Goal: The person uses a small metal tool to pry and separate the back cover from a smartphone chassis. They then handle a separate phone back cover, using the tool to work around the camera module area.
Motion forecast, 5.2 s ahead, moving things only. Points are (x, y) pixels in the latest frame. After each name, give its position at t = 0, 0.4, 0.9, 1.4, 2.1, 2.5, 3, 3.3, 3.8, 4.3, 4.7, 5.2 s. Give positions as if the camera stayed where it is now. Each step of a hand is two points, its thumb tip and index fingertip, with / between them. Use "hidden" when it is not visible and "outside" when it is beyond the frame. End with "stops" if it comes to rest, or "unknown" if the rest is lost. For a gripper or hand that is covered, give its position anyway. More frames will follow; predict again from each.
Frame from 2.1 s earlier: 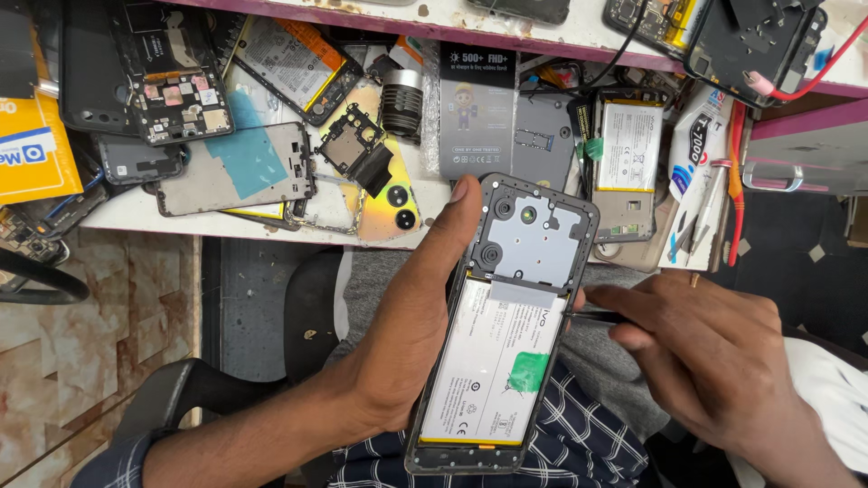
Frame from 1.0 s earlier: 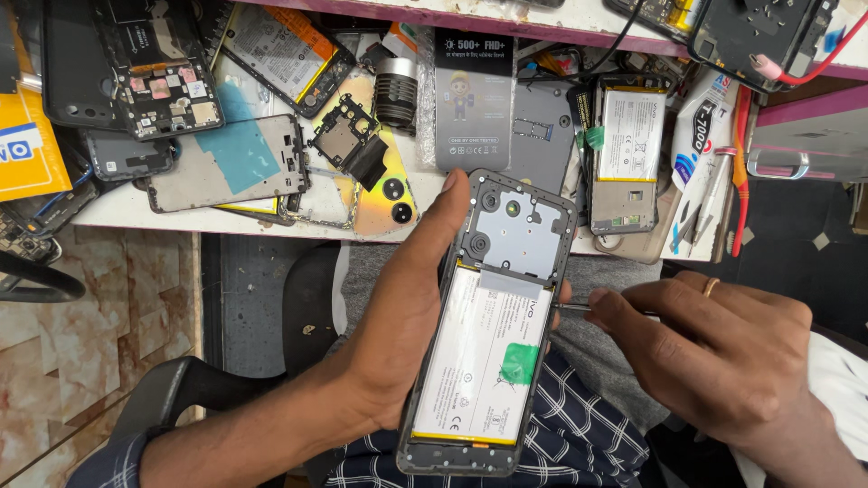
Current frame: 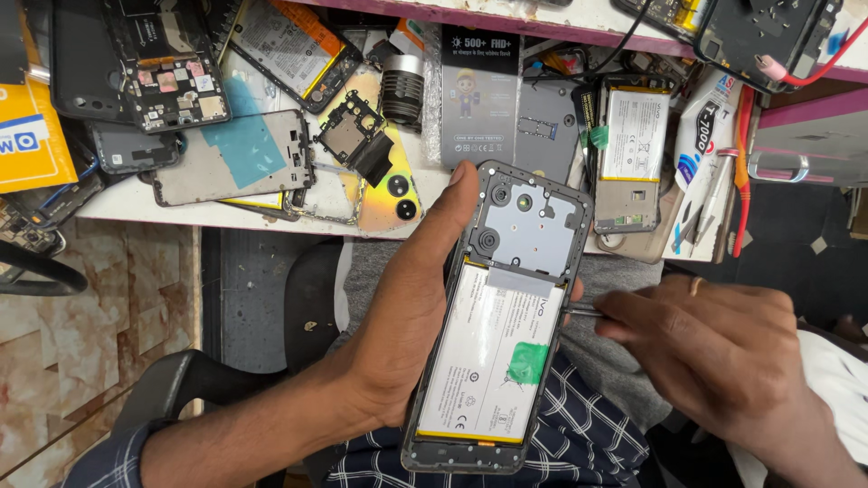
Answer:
open smartphone with exposed battery: (498, 317) (498, 317) (498, 317) (497, 313) (487, 296) (476, 285) (476, 287) (475, 287) (479, 292) (474, 288) (476, 275) (497, 262)
thin metal tweezers: (589, 313) (588, 317) (588, 323) (601, 336) (574, 344) (557, 342) (552, 345) (552, 354) (557, 353) (557, 351) (569, 346) (600, 349)
left hand: (454, 177)/(556, 218) (453, 175)/(562, 227) (449, 174)/(564, 226) (447, 173)/(558, 225) (426, 154)/(548, 202) (405, 149)/(534, 201) (402, 150)/(535, 222) (400, 153)/(528, 203) (411, 158)/(534, 211) (402, 150)/(529, 201) (392, 130)/(539, 180) (421, 99)/(567, 170)
right hand: (604, 329)/(616, 299) (595, 337)/(605, 299) (607, 343)/(606, 303) (589, 365)/(612, 316) (590, 358)/(583, 320) (582, 360)/(583, 330) (594, 357)/(572, 328) (571, 380)/(572, 337) (583, 380)/(583, 348) (581, 371)/(564, 329) (590, 359)/(589, 327) (602, 373)/(625, 336)

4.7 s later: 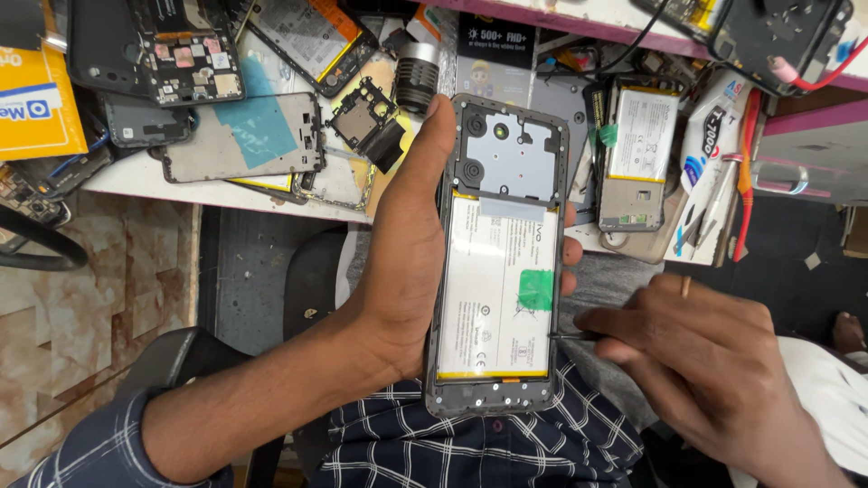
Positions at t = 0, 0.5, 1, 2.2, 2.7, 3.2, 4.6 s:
open smartphone with exposed battery: (498, 256) (521, 243) (522, 244) (523, 236) (524, 236) (520, 234) (516, 236)
thin metal tweezers: (579, 336) (612, 338) (601, 342) (591, 344) (595, 348) (611, 357) (608, 371)
left hand: (425, 104)/(564, 165) (459, 73)/(594, 155) (465, 75)/(595, 157) (465, 70)/(595, 149) (467, 70)/(594, 151) (456, 76)/(585, 147) (449, 67)/(585, 149)
right hand: (599, 351)/(600, 318) (614, 362)/(638, 326) (616, 360)/(632, 332) (615, 356)/(614, 332) (608, 356)/(611, 326) (606, 379)/(621, 340) (589, 388)/(615, 355)

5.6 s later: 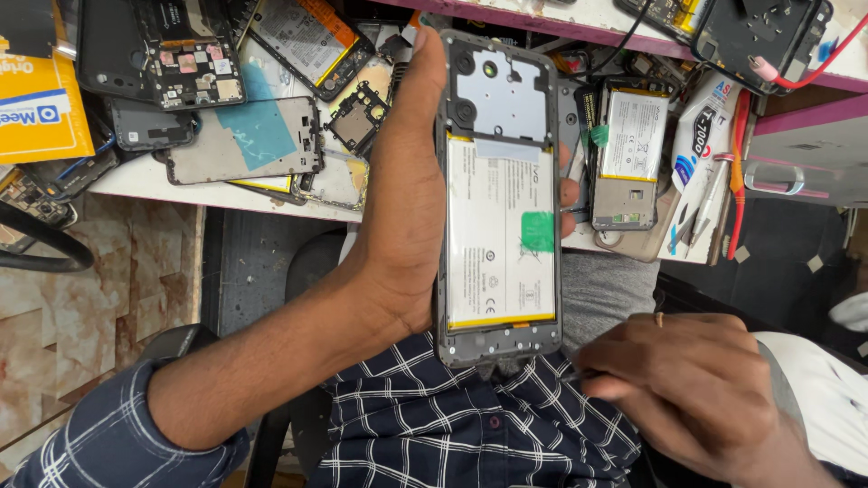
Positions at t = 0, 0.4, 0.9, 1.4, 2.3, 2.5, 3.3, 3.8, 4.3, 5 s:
open smartphone with exposed battery: (499, 198) (495, 192) (488, 195) (482, 196) (483, 176) (499, 152) (530, 124) (509, 142) (509, 133) (508, 122)
thin metal tweezers: (586, 373) (583, 330) (571, 327) (568, 330) (609, 309) (612, 287) (679, 309) (679, 304) (698, 334) (654, 263)
left hand: (409, 45)/(552, 111) (398, 33)/(540, 105) (396, 41)/(524, 109) (385, 60)/(512, 113) (331, 31)/(508, 77) outside/(544, 71) (318, 35)/(556, 3) (305, 86)/(510, 16) (307, 90)/(494, 4) (299, 69)/(519, 25)
right hand: (588, 382)/(599, 358) (592, 333)/(607, 307) (571, 337)/(587, 315) (584, 343)/(584, 321) (603, 309)/(609, 294) (623, 290)/(618, 278) (640, 304)/(674, 272) (635, 299)/(669, 268) (652, 291)/(645, 265) (660, 271)/(685, 265)

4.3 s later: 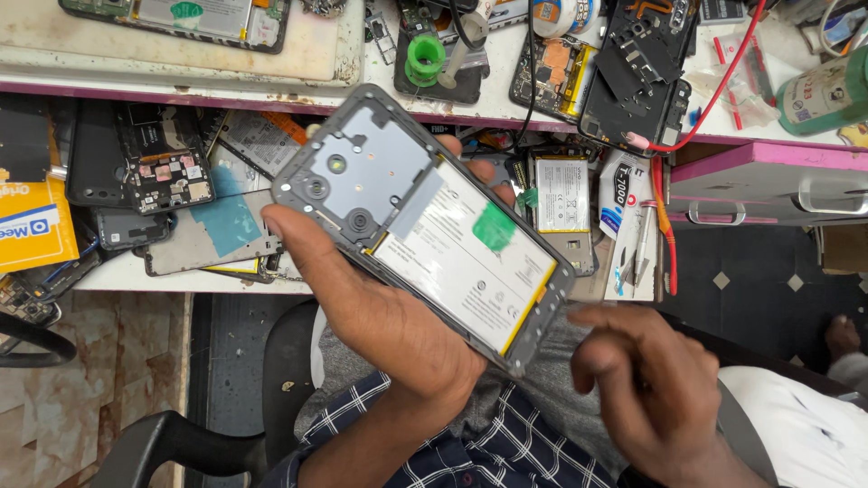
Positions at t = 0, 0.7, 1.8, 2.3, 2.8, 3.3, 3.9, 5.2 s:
thin metal tweezers: (635, 366) (578, 311) (577, 313) (570, 311) (564, 319) (568, 339) (557, 318) (556, 316)
left hand: (265, 224)/(403, 140) (257, 211)/(421, 157) (283, 210)/(434, 156) (278, 218)/(430, 155) (271, 223)/(418, 151) (265, 220)/(407, 145) (282, 216)/(417, 151) (287, 219)/(436, 160)
right hand: (590, 332)/(582, 309) (586, 316)/(600, 310) (586, 325)/(591, 308) (585, 318)/(581, 306) (574, 323)/(571, 309) (581, 327)/(580, 313) (561, 325)/(577, 316) (567, 321)/(566, 307)

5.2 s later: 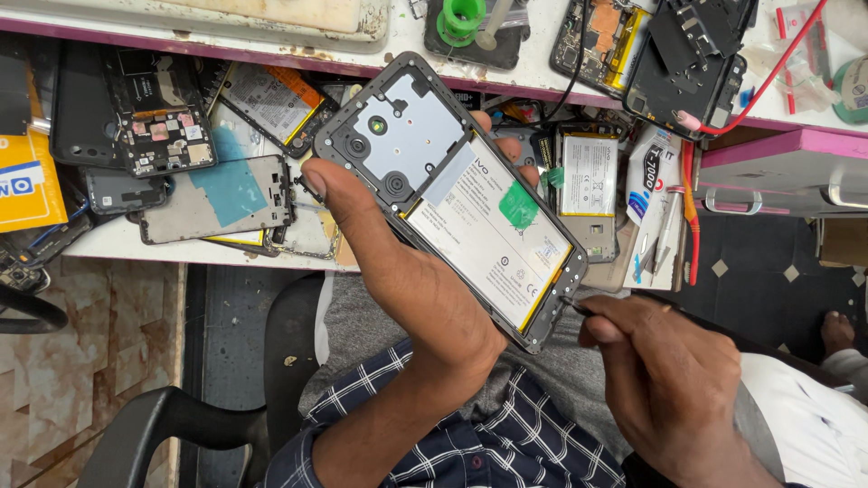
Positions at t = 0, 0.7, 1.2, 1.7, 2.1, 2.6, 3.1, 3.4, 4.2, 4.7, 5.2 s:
open smartphone with exposed battery: (457, 203) (459, 199) (454, 192) (448, 191) (453, 197) (450, 195) (455, 192) (458, 194) (450, 192) (450, 188) (444, 185)
thin metal tweezers: (580, 309) (592, 320) (577, 325) (572, 310) (575, 320) (589, 322) (595, 326) (581, 321) (571, 314) (569, 317) (567, 326)
left hand: (300, 187)/(471, 130) (299, 183)/(454, 110) (292, 176)/(472, 133) (289, 178)/(467, 134) (302, 177)/(466, 131) (291, 173)/(467, 133) (298, 171)/(461, 129) (305, 168)/(461, 134) (296, 178)/(461, 131) (297, 186)/(464, 133) (293, 182)/(460, 126)
right hand: (591, 315)/(592, 300) (592, 324)/(592, 307) (589, 329)/(588, 319) (591, 320)/(598, 305) (575, 324)/(580, 314) (579, 323)/(584, 302) (576, 322)/(588, 300) (584, 320)/(577, 302) (581, 319)/(583, 307) (585, 324)/(585, 306) (578, 330)/(580, 318)

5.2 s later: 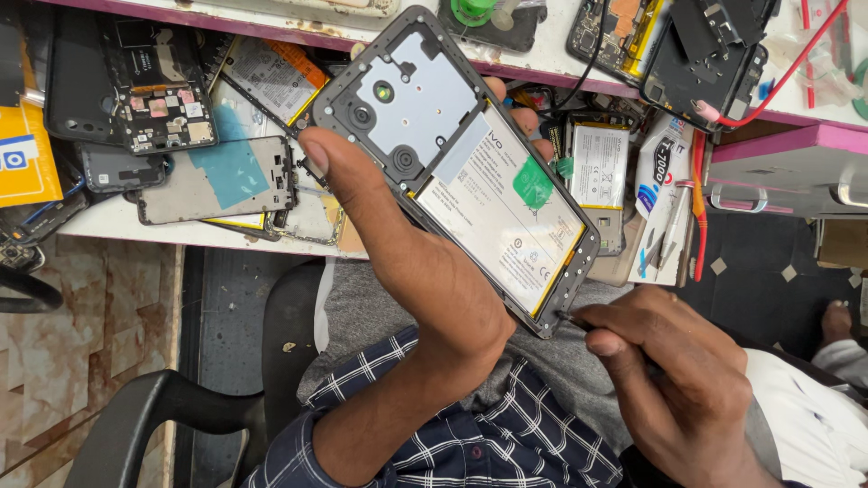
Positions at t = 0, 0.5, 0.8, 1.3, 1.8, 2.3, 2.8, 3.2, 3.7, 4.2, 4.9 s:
open smartphone with exposed battery: (464, 174) (459, 164) (470, 174) (467, 182) (466, 183) (494, 190) (476, 182) (478, 181) (477, 179) (481, 182) (487, 180)
thin metal tweezers: (579, 323) (600, 322) (623, 314) (736, 214) (723, 212) (628, 322) (603, 327) (567, 335) (597, 326) (569, 327) (602, 348)
left hand: (309, 164)/(483, 112) (305, 161)/(460, 103) (313, 159)/(484, 116) (308, 149)/(449, 87) (312, 146)/(447, 90) (340, 148)/(512, 132) (320, 148)/(494, 108) (338, 143)/(484, 113) (335, 138)/(491, 112) (333, 147)/(482, 101) (331, 148)/(464, 90)
right hand: (590, 327)/(593, 315) (598, 324)/(596, 298) (637, 318)/(632, 307) (747, 220)/(749, 216) (729, 224)/(741, 210) (611, 336)/(617, 300) (601, 330)/(591, 313) (586, 338)/(577, 325) (585, 324)/(587, 306) (597, 332)/(592, 311) (574, 359)/(593, 325)

